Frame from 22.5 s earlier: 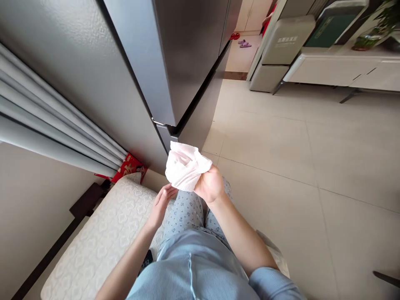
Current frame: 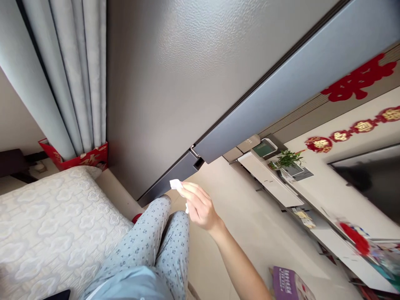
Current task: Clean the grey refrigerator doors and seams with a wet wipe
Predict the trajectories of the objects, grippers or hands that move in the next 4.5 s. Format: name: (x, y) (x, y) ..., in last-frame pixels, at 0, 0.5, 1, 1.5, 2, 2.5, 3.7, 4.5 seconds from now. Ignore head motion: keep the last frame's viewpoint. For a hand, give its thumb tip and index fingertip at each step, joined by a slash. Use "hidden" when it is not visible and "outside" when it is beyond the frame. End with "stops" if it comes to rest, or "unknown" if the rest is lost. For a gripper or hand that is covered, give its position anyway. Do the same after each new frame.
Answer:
white wet wipe: (177, 187) (190, 208) (173, 231) (185, 162) (186, 171) (186, 163) (185, 159) (185, 169)
right hand: (189, 199)/(175, 190) (203, 191)/(184, 180) (189, 222)/(175, 206) (179, 235)/(179, 224) stops

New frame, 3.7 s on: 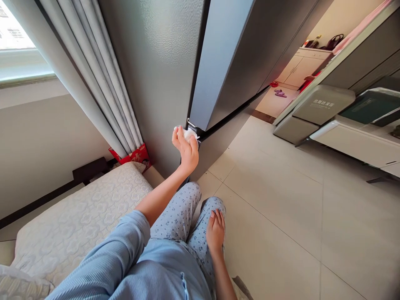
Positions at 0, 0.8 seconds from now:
white wet wipe: (190, 135) (192, 145)
left hand: (191, 138)/(181, 126) (199, 154)/(186, 137)

